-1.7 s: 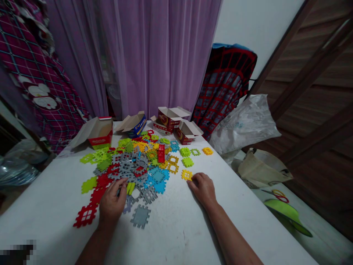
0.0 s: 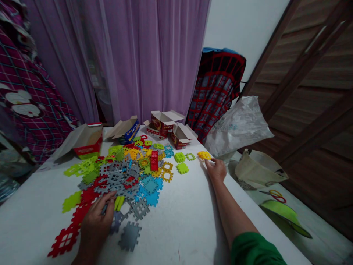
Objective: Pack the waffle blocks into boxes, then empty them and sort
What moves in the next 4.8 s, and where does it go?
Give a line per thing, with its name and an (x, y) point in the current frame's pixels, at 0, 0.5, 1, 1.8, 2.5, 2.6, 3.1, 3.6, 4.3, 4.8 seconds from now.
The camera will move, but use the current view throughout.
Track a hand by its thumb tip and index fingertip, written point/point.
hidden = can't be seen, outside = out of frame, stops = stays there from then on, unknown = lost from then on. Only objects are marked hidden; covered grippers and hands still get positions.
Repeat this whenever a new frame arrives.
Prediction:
solid yellow waffle block: hidden hidden hidden hidden hidden hidden hidden (137, 165) (146, 169) (153, 173)
solid yellow waffle block: hidden hidden hidden hidden hidden hidden hidden (138, 163) (146, 168) (154, 171)
right hand: (206, 160)/(211, 160) (205, 157)/(209, 157) (205, 157)/(208, 157) (205, 157)/(209, 156) (165, 157)/(162, 154) (152, 158)/(149, 154) (131, 164)/(124, 151) (138, 160)/(130, 155) (152, 177)/(153, 171) (155, 172)/(157, 170)

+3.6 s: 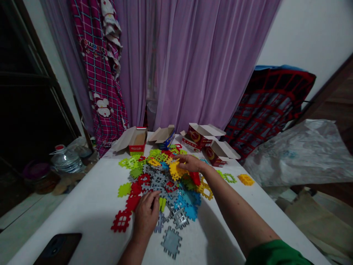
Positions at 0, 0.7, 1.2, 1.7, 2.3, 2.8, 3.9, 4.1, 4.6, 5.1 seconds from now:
solid yellow waffle block: (176, 171) (184, 177) (192, 183) (207, 205) (207, 205) (210, 204) (249, 196) (249, 196) (254, 180) (248, 176)
solid yellow waffle block: (176, 169) (183, 176) (191, 182) (201, 192) stops
right hand: (179, 166)/(172, 160) (192, 188)/(191, 181) (196, 183)/(196, 182) (227, 206)/(221, 206) (215, 216)/(215, 206) (212, 215)/(218, 211) (252, 203)/(257, 203) (254, 204)/(257, 204) (257, 186)/(261, 187) (251, 182)/(254, 182)

